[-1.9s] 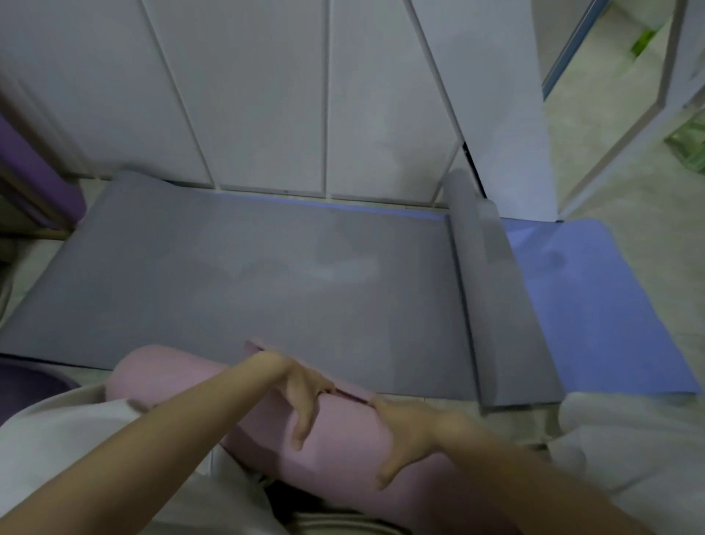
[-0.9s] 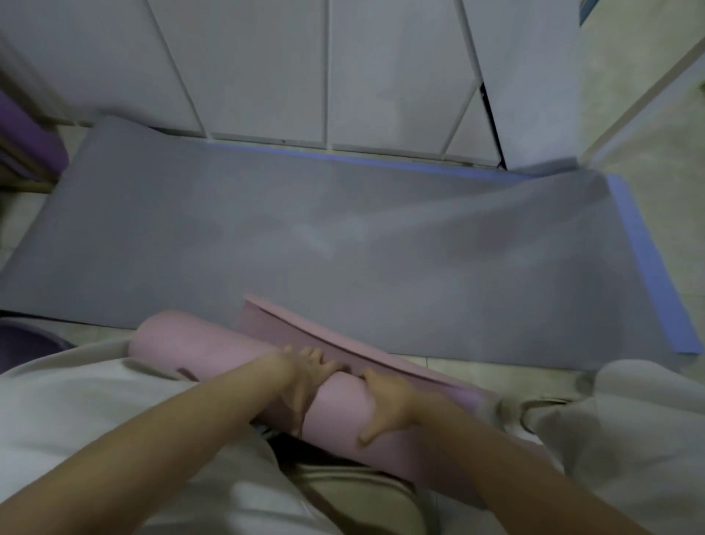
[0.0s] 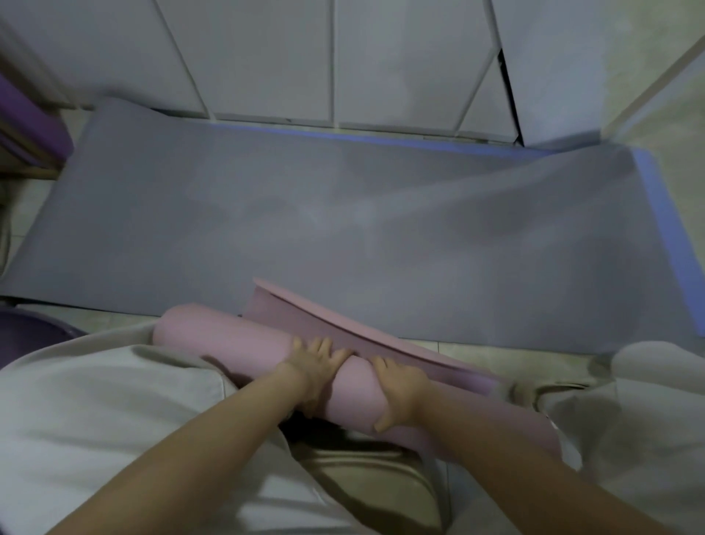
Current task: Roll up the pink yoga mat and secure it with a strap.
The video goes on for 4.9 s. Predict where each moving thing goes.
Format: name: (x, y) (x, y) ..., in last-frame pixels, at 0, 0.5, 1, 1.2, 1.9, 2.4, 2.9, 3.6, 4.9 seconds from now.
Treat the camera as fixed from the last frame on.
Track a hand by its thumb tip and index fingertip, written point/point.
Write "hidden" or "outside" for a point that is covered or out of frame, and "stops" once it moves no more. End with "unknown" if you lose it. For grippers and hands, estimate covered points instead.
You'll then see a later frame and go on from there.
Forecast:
pink yoga mat: (352, 392) (359, 388) (365, 404) (368, 400) (372, 399) (382, 398) (379, 400) (384, 400) (377, 398)
left hand: (313, 410)/(350, 343) (329, 406)/(353, 330) (333, 411)/(369, 357) (330, 414)/(368, 352) (347, 418)/(373, 354) (344, 409)/(379, 354) (340, 405)/(376, 359) (347, 407)/(380, 354) (349, 413)/(374, 355)
right hand: (367, 420)/(367, 351) (376, 394)/(368, 346) (382, 439)/(381, 355) (383, 426)/(381, 358) (387, 431)/(391, 365) (398, 421)/(396, 363) (397, 444)/(398, 361) (400, 418)/(399, 368) (397, 432)/(395, 364)

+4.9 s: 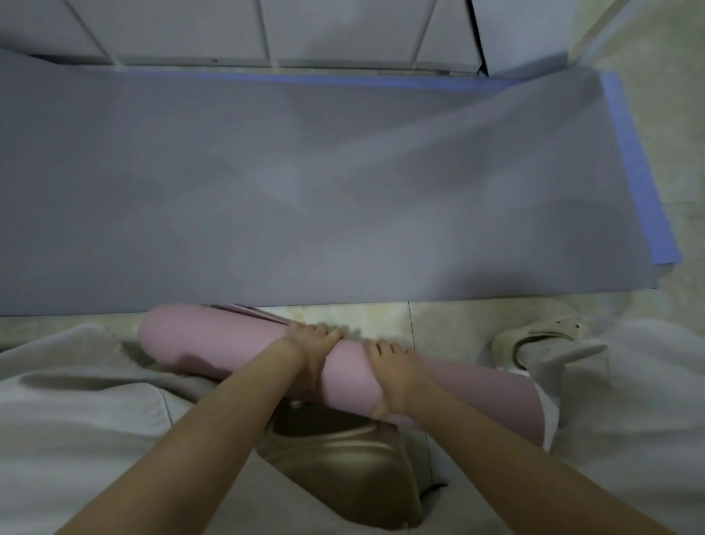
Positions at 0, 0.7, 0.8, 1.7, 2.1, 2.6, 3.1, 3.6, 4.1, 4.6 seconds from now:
pink yoga mat: (347, 375) (342, 381) (343, 382) (361, 376) (365, 376) (372, 323) (363, 218) (322, 111) (243, 61) (202, 74)
left hand: (319, 394)/(341, 330) (302, 402)/(334, 326) (306, 401)/(336, 330) (343, 396)/(370, 335) (353, 397)/(373, 334) (371, 349)/(374, 284) (361, 272)/(329, 192) (319, 202)/(267, 112) (223, 116)/(204, 47) outside
right hand: (369, 407)/(363, 337) (369, 399)/(360, 355) (365, 400)/(359, 354) (380, 405)/(377, 336) (392, 409)/(384, 339) (393, 348)/(382, 287) (521, 125)/(629, 62) outside outside outside

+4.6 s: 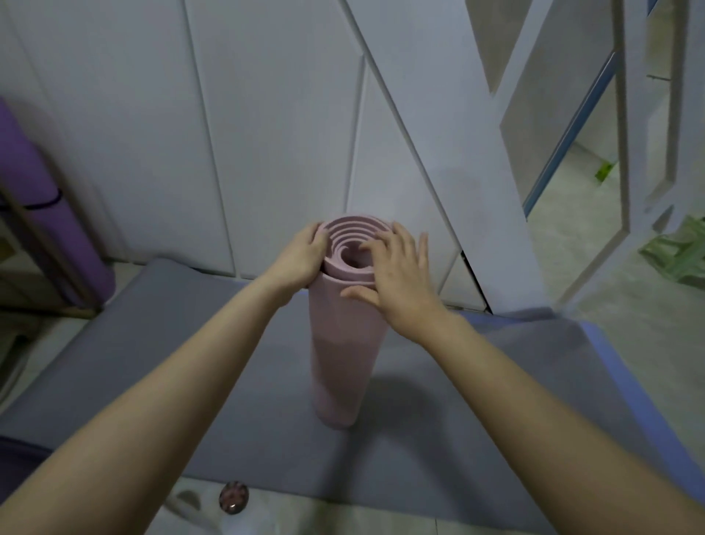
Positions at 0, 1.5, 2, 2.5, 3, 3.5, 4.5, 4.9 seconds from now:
pink yoga mat: (347, 325) (337, 342) (315, 349) (249, 323) (115, 365) outside (92, 361) (215, 359)
black elastic strap: hidden hidden hidden outside outside outside outside (152, 239)
left hand: (325, 226)/(339, 229) (335, 259)/(330, 248) (314, 266)/(304, 234) (206, 282)/(201, 262) (85, 348)/(71, 312) outside outside (171, 263)/(145, 265)
right hand: (338, 288)/(362, 242) (355, 270)/(360, 258) (336, 275)/(355, 250) (247, 277)/(250, 237) (129, 333)/(128, 288) (24, 406)/(22, 372) (110, 322)/(118, 293) (219, 278)/(233, 261)

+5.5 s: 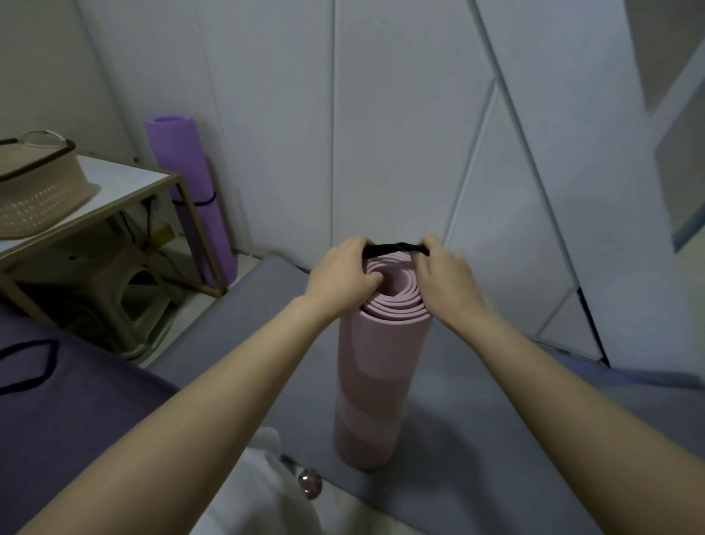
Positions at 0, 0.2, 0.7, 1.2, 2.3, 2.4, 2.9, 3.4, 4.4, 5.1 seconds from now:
pink yoga mat: (380, 359) (379, 356) (382, 355) (377, 354) (382, 345) (379, 345) (372, 342) stops
black elastic strap: (394, 249) (396, 247) (394, 250) (391, 249) (404, 253) (399, 254) (385, 257) (382, 262) (403, 281) (383, 285)
left hand: (374, 269)/(371, 247) (369, 269)/(368, 247) (368, 271)/(369, 255) (364, 269)/(370, 253) (374, 257)/(366, 258) (367, 258)/(355, 259) (353, 257)/(341, 262) (349, 267)/(332, 258) (388, 310)/(348, 262) (321, 294)/(336, 269)
right hand: (419, 249)/(417, 253) (429, 248)/(425, 261) (436, 254)/(422, 248) (427, 258)/(431, 280) (391, 290)/(395, 247) (387, 291)/(391, 249) (382, 285)/(384, 252) (409, 249)/(395, 257) (437, 252)/(424, 259) (438, 259)/(440, 258)

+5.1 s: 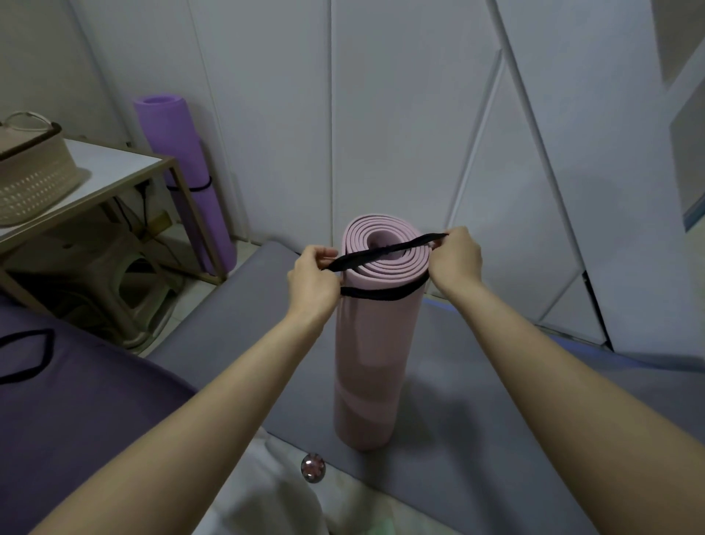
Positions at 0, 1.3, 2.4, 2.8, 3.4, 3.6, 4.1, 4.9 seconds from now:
pink yoga mat: (374, 333) (366, 352) (363, 346) (363, 333) (371, 333) (373, 333) (371, 334) (366, 324)
black elastic strap: (386, 270) (368, 346) (365, 331) (363, 304) (374, 322) (375, 332) (371, 340) (367, 343)
left hand: (321, 280)/(336, 254) (315, 270)/(345, 268) (319, 285)/(326, 299) (319, 279)/(329, 277) (323, 310)/(334, 279) (331, 308)/(345, 281) (322, 294)/(334, 291) (323, 325)/(333, 321)
right hand: (443, 242)/(444, 242) (409, 248)/(410, 264) (407, 271)/(414, 284) (406, 271)/(406, 283) (419, 306)/(419, 308) (424, 317)/(422, 320) (423, 304)/(414, 313) (406, 325)/(402, 333)

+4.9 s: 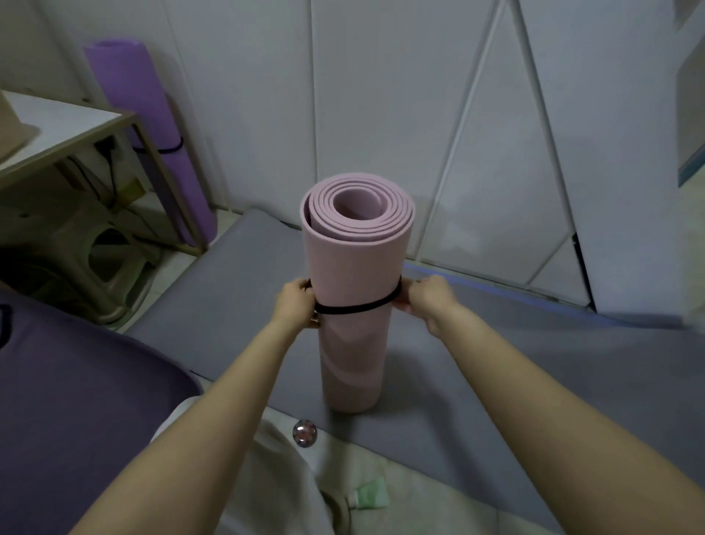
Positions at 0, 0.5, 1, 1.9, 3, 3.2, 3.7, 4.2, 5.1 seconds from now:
pink yoga mat: (355, 289) (355, 287) (367, 293) (360, 287) (350, 276) (349, 275) (359, 278) (340, 285) (274, 287)
black elastic strap: (356, 309) (358, 310) (360, 340) (352, 340) (345, 344) (346, 344) (350, 352) (317, 344) (317, 344)
left hand: (309, 291)/(320, 288) (310, 289)/(315, 273) (324, 312)/(326, 297) (315, 280)/(322, 295) (309, 322)/(320, 328) (308, 326)/(320, 333) (311, 331)/(314, 342) (299, 296)/(306, 271) (127, 376)/(127, 351)
right hand: (397, 289)/(392, 298) (401, 282)/(390, 293) (402, 321)/(400, 329) (392, 302)/(391, 306) (377, 330)/(373, 330) (377, 330)/(372, 336) (387, 335)/(388, 331) (372, 248)/(377, 183) (260, 256)/(271, 207)

